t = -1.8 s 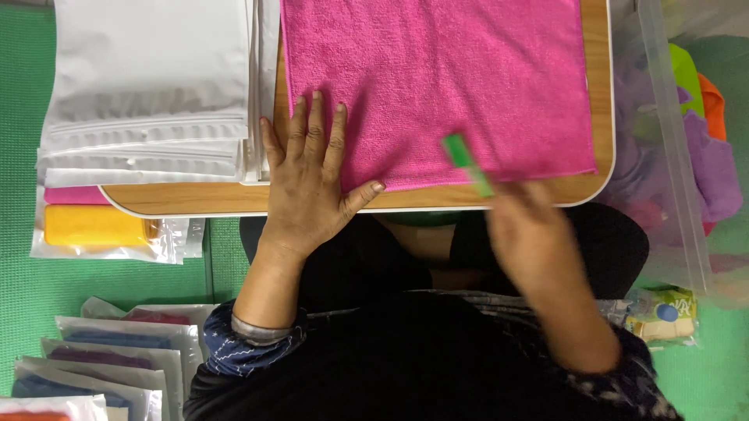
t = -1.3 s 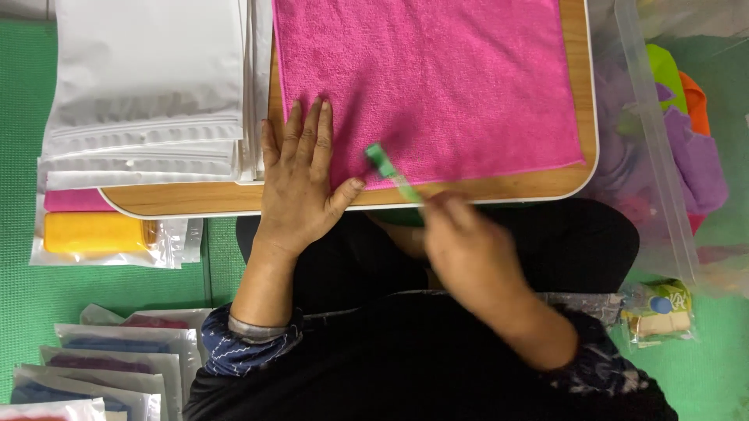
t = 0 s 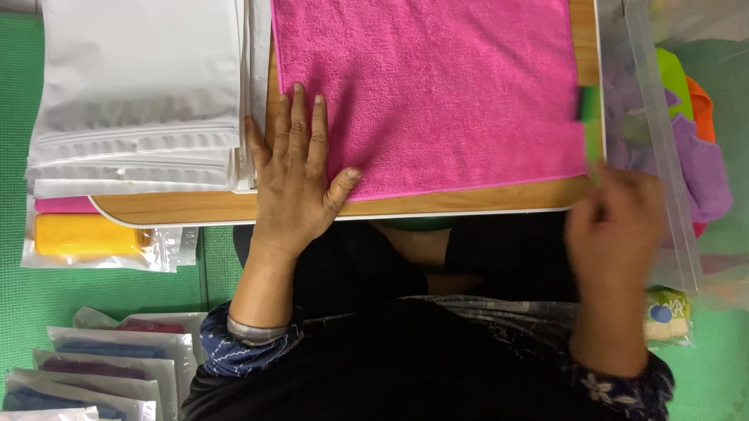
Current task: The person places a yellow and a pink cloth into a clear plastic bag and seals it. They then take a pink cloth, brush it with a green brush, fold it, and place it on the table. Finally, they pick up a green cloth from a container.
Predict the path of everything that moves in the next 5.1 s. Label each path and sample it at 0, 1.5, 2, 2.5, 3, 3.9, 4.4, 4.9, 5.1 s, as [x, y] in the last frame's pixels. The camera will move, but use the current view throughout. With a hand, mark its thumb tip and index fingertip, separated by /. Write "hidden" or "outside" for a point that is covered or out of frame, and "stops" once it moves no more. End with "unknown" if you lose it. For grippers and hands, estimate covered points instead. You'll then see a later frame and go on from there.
green brush: [593, 150] [572, 107] [533, 138] [532, 105] [389, 128] [508, 58] [366, 87] [520, 11] [366, 59]
left hand: [362, 172]/[320, 98] [364, 171]/[325, 99] [362, 175]/[327, 103] [372, 122]/[333, 53] [368, 121]/[330, 53] [354, 70]/[315, 3] [351, 69]/[309, 5] stops
right hand: [589, 195]/[582, 156] [579, 176]/[575, 134] [556, 194]/[543, 161] [542, 168]/[531, 105] [438, 179]/[408, 133] [529, 104]/[510, 75] [416, 133]/[392, 100] [538, 80]/[514, 29] [427, 108]/[389, 69]

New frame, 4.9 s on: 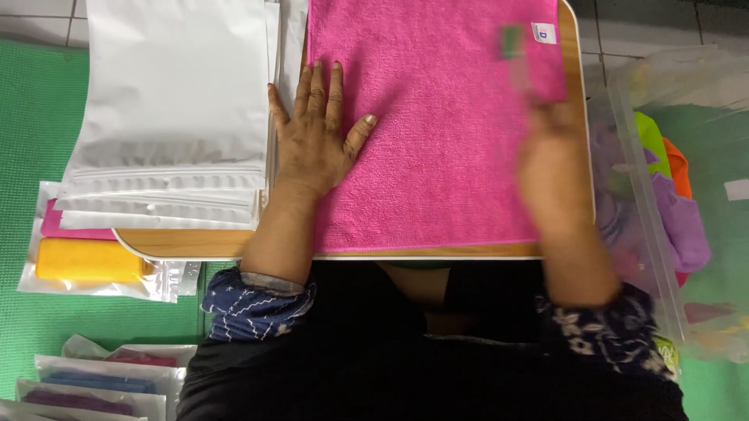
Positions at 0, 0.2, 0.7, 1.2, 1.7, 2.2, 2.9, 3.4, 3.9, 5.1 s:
green brush: [522, 80] [386, 110] [432, 61] [378, 51] [415, 61] [464, 54] [374, 127] [553, 112] [542, 144] [394, 227]
left hand: [374, 119]/[340, 64] [374, 120]/[337, 64] [373, 118]/[339, 65] [372, 119]/[339, 63] [372, 119]/[340, 64] [372, 119]/[339, 66] [371, 156]/[328, 98] [368, 155]/[329, 98] [365, 155]/[326, 100] [370, 200]/[337, 142]
right hand: [537, 137]/[517, 94] [438, 156]/[406, 120] [471, 116]/[439, 73] [424, 94]/[396, 65] [464, 96]/[429, 62] [506, 99]/[474, 49] [407, 173]/[393, 146] [552, 169]/[547, 133] [558, 197]/[543, 162] [440, 269]/[427, 249]

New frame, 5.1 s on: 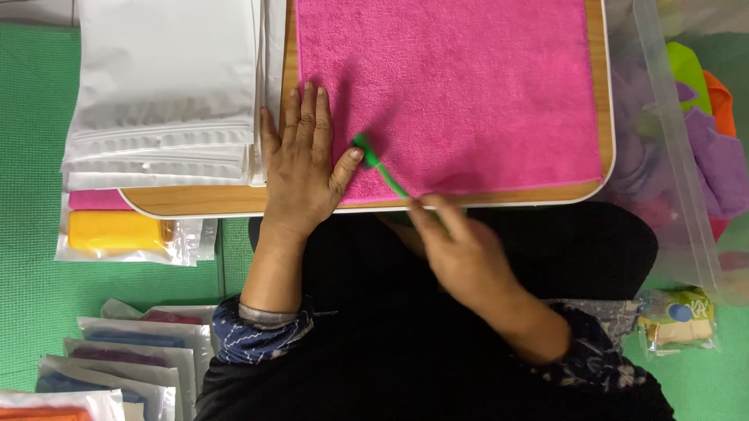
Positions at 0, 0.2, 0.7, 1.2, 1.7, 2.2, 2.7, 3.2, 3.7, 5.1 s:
green brush: [390, 179] [465, 163] [405, 197] [642, 202] [409, 209] [541, 193] [585, 181] [411, 185] [546, 153] [607, 106]
right hand: [440, 220]/[425, 199] [495, 216]/[489, 189] [445, 241]/[437, 222] [645, 228]/[658, 215] [433, 271]/[425, 260] [548, 259]/[533, 237] [592, 235]/[577, 209] [431, 233]/[421, 223] [548, 203]/[555, 180] [602, 151]/[595, 132]

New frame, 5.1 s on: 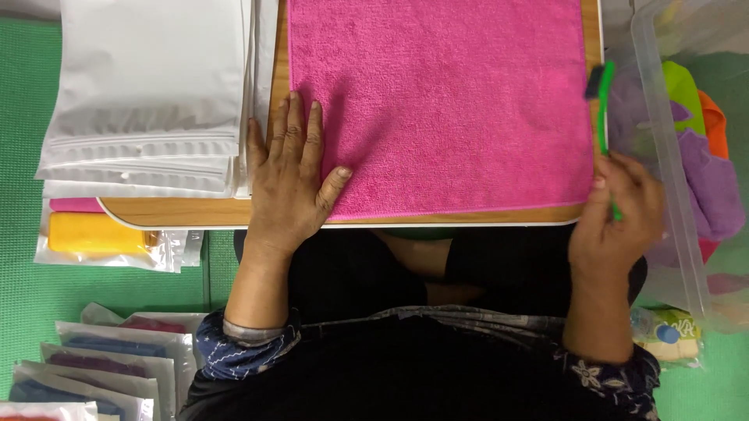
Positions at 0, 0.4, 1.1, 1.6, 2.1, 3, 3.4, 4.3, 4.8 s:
green brush: [603, 131] [374, 155] [396, 199] [571, 188] [562, 213] [599, 211] [434, 187] [511, 119] [385, 135]
left hand: [351, 169]/[318, 102] [350, 169]/[313, 104] [351, 169]/[313, 104] [352, 168]/[316, 103] [351, 169]/[315, 104] [350, 169]/[316, 104] [350, 169]/[316, 105] [352, 117]/[322, 55] [350, 114]/[319, 55]
right hand: [595, 176]/[590, 157] [402, 191]/[384, 180] [428, 236]/[419, 229] [575, 240]/[567, 227] [576, 255]/[566, 253] [600, 262]/[594, 251] [461, 228]/[453, 227] [530, 160]/[514, 148] [417, 170]/[406, 161]

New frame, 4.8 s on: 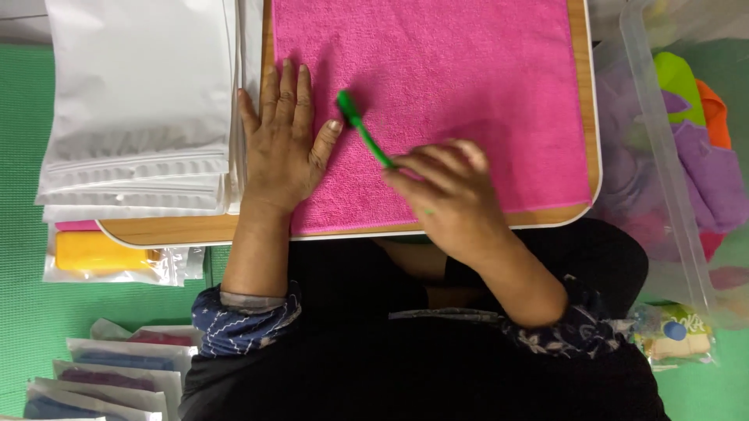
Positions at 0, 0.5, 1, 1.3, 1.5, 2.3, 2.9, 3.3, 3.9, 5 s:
green brush: [372, 145] [587, 77] [487, 78] [569, 47] [367, 106] [362, 93] [359, 35] [399, 28] [473, 62] [426, 185]
right hand: [405, 177]/[394, 169] [590, 111]/[578, 98] [514, 114]/[496, 100] [575, 92]/[565, 71] [410, 132]/[394, 127] [405, 115]/[388, 105] [402, 60]/[380, 43] [438, 55]/[418, 40] [499, 96]/[487, 81] [464, 227]/[450, 210]

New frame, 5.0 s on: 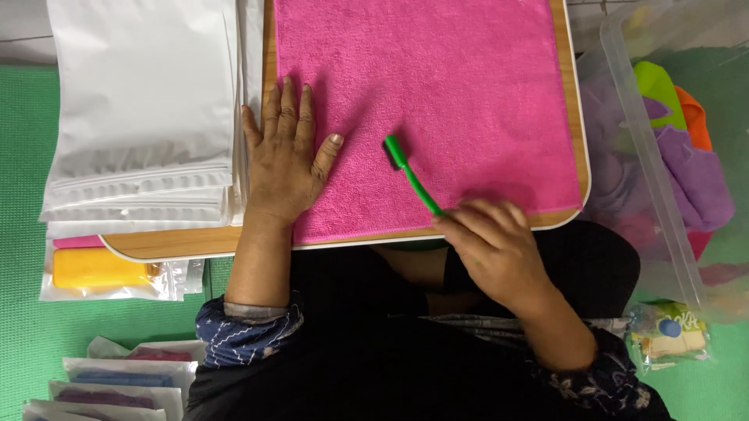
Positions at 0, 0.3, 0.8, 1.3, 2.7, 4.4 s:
green brush: [421, 192] [577, 164] [559, 182] [660, 224] [554, 24] outside
pink cloth: [424, 96] [424, 96] [424, 96] [422, 94] [415, 115] [428, 89]
left hand: [338, 139]/[308, 86] [340, 140]/[310, 86] [342, 180]/[322, 140] [313, 235]/[311, 229] [271, 73]/[284, 61] [285, 83]/[276, 58]
right hand: [459, 231]/[445, 215] [586, 208]/[577, 193] [575, 231]/[563, 216] [569, 211]/[568, 198] [542, 44]/[529, 38] outside

